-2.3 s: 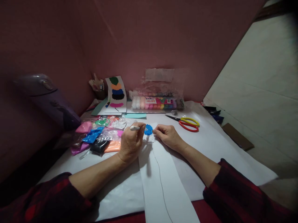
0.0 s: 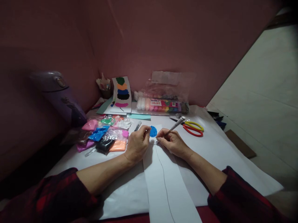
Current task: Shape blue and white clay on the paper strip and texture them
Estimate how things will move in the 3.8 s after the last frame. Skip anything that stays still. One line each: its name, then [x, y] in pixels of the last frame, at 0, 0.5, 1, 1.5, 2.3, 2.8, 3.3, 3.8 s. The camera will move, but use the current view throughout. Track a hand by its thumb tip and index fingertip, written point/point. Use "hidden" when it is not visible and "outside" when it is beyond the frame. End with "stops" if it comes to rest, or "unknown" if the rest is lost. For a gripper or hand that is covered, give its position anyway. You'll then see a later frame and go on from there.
right hand: [158, 138]/[158, 140] [160, 138]/[157, 139] [162, 137]/[158, 137] [165, 135]/[161, 135] [159, 132]/[158, 134] [159, 134]/[157, 135] [160, 133]/[158, 134] [161, 132]/[158, 133]

